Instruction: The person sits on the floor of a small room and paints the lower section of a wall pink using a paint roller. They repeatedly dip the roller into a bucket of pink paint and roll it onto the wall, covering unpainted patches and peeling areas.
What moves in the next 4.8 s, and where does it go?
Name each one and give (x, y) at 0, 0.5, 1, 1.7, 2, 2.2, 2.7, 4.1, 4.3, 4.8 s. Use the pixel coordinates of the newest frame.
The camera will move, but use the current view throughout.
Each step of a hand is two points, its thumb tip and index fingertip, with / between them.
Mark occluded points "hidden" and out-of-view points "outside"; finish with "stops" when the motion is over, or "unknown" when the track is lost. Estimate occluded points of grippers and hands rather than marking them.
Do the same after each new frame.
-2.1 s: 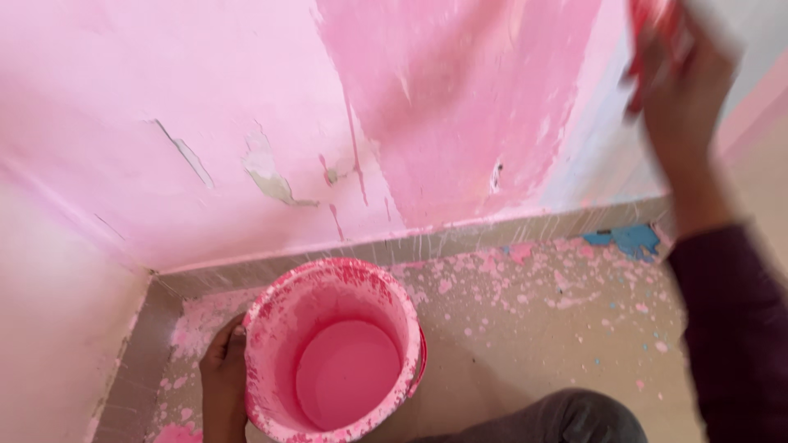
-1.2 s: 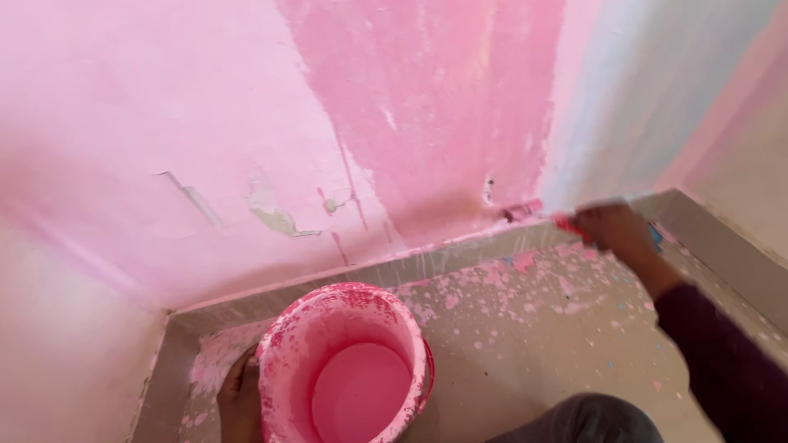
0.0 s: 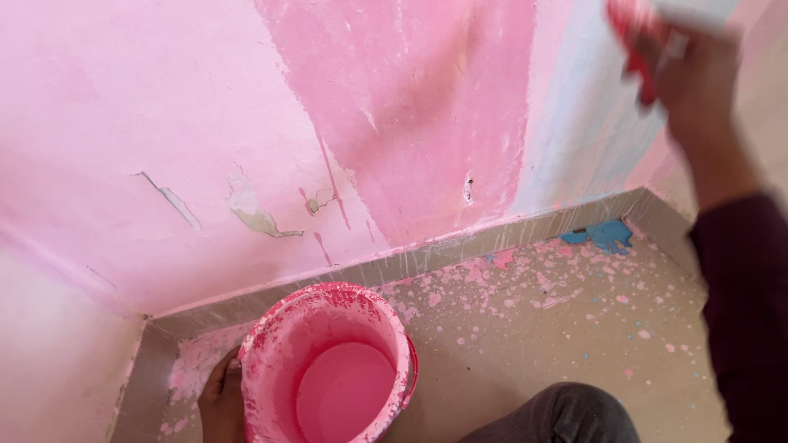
small paint roller with red handle: (625, 17) (547, 245) (566, 157) outside (579, 50) (558, 141) (517, 256) (500, 127) (493, 211) (492, 268)
right hand: (636, 38)/(633, 50) (561, 252)/(571, 253) (582, 149)/(594, 156) outside (603, 78)/(589, 86) (582, 180)/(568, 172) (522, 259)/(537, 262) (511, 169)/(519, 137) (502, 244)/(510, 222) (504, 280)/(508, 267)

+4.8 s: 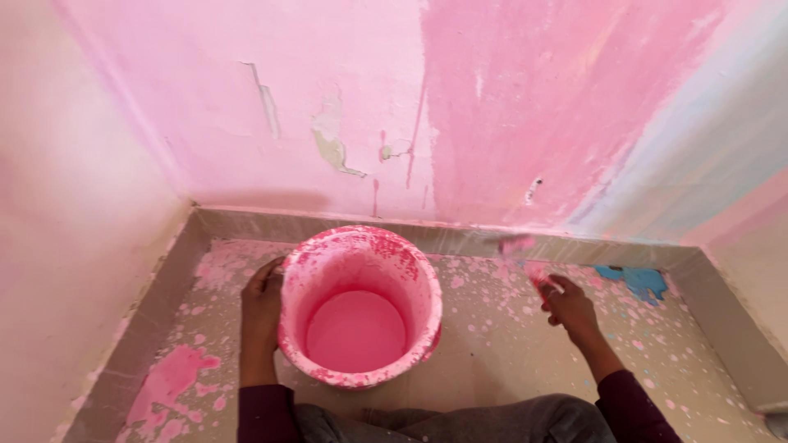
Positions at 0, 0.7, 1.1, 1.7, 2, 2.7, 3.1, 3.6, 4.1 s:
small paint roller with red handle: (534, 269) (517, 38) (497, 177) (487, 70) (479, 48) (475, 266) (442, 218) (490, 89) (456, 130)
right hand: (543, 284)/(549, 274) (515, 18)/outside (496, 218)/(511, 193) (487, 138)/(509, 102) (451, 27)/(453, 31) (468, 295)/(488, 274) (441, 222)/(445, 222) (492, 98)/(483, 90) (456, 186)/(476, 148)

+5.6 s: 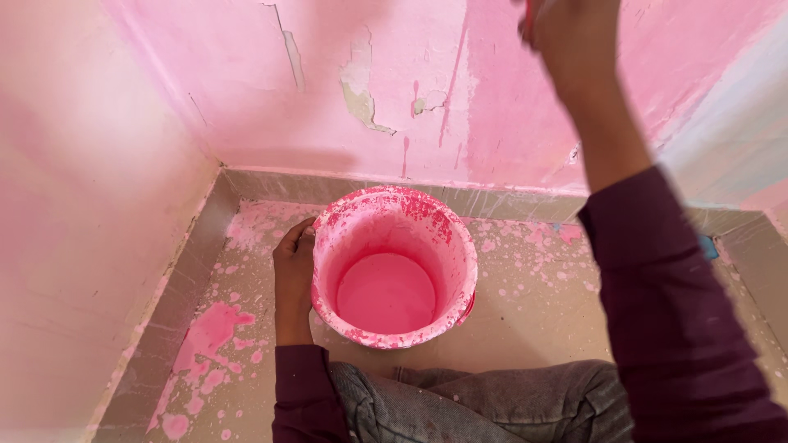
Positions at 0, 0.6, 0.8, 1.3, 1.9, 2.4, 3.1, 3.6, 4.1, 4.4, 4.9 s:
small paint roller with red handle: (528, 18) (535, 212) (537, 228) outside outside (568, 189) (532, 217) (522, 173) (511, 120) (509, 216) (513, 94)
left hand: (308, 228)/(317, 220) (309, 229)/(316, 221) (310, 229)/(316, 221) (308, 229)/(318, 220) (309, 228)/(317, 220) (309, 230)/(311, 227) (302, 233)/(298, 223) (315, 226)/(309, 220) (321, 228)/(316, 222) (315, 228)/(298, 217) (309, 227)/(309, 230)
right hand: outside (532, 249)/(547, 225) (544, 251)/(553, 242) outside outside (565, 236)/(570, 223) (542, 249)/(534, 247) outside (502, 176)/(525, 145) (503, 258)/(523, 233) (520, 159)/(539, 129)

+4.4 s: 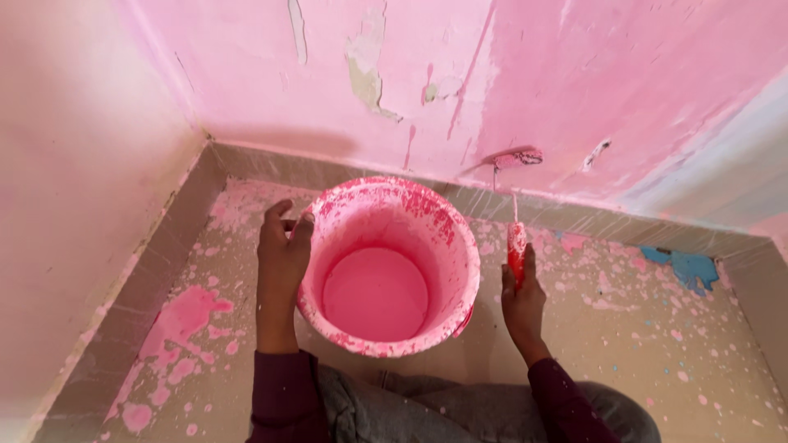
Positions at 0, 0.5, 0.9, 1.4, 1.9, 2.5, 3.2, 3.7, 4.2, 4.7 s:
small paint roller with red handle: (516, 221) (547, 86) (514, 110) (519, 216) (509, 31) (499, 216) outside (458, 62) (511, 39) (479, 32)
left hand: (305, 217)/(288, 203) (300, 215)/(299, 219) (304, 216)/(301, 214) (310, 216)/(303, 215) (310, 215)/(304, 213) (300, 209)/(291, 201) (486, 37)/(474, 49) (474, 120)/(455, 126) outside/(511, 24) outside
right hand: (505, 265)/(529, 241) (546, 162)/(571, 129) (513, 171)/(537, 135) (535, 263)/(546, 237) (502, 95)/(535, 54) (502, 265)/(516, 240) (536, 260)/(539, 226) (591, 320)/(591, 314) (583, 319)/(583, 314) (580, 319)/(580, 315)

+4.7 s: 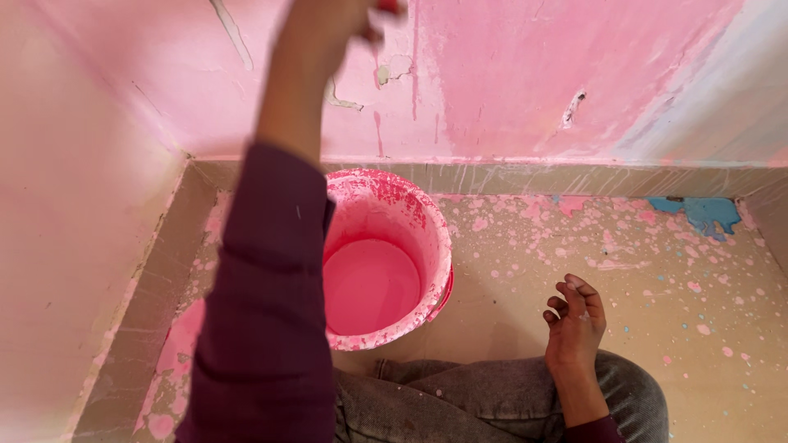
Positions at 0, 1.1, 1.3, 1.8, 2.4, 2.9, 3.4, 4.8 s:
small paint roller with red handle: (389, 6) (392, 146) (397, 139) (407, 142) (435, 190) (410, 95) hidden (446, 139)
pink paint bucket: (367, 261) (367, 261) (357, 257) (320, 243) (357, 245) stops
left hand: outside (398, 188)/(392, 200) (404, 181)/(396, 197) (416, 183)/(406, 200) (440, 217)/(437, 233) (414, 70)/(410, 94) (327, 103)/(343, 113) (389, 304)/(381, 294)
right hand: (569, 285)/(569, 281) (482, 293)/(480, 263) (417, 282)/(435, 256) (359, 259)/(384, 242) (450, 301)/(448, 293) (475, 298)/(476, 296) (473, 297)/(470, 296) (443, 167)/(439, 176)

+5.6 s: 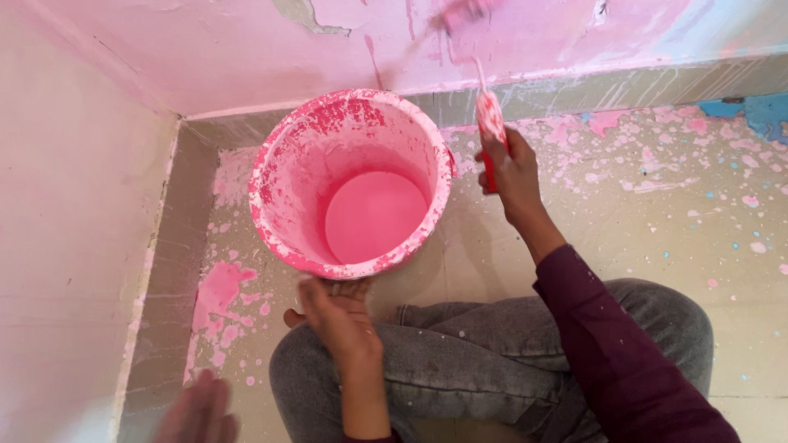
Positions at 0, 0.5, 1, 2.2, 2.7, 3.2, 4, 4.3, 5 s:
small paint roller with red handle: (486, 96) (442, 8) (401, 11) (452, 23) outside outside (487, 142) (489, 142) (487, 37)
pink paint bucket: (352, 185) (350, 183) (349, 183) (345, 186) (339, 186) (335, 188) (339, 184) (333, 189) (332, 193)
left hand: (301, 277)/(315, 257) (246, 235)/(269, 233) (250, 239)/(273, 234) stops
right hand: (488, 132)/(485, 135) (449, 32)/(442, 47) outside (460, 74)/(452, 79) unknown

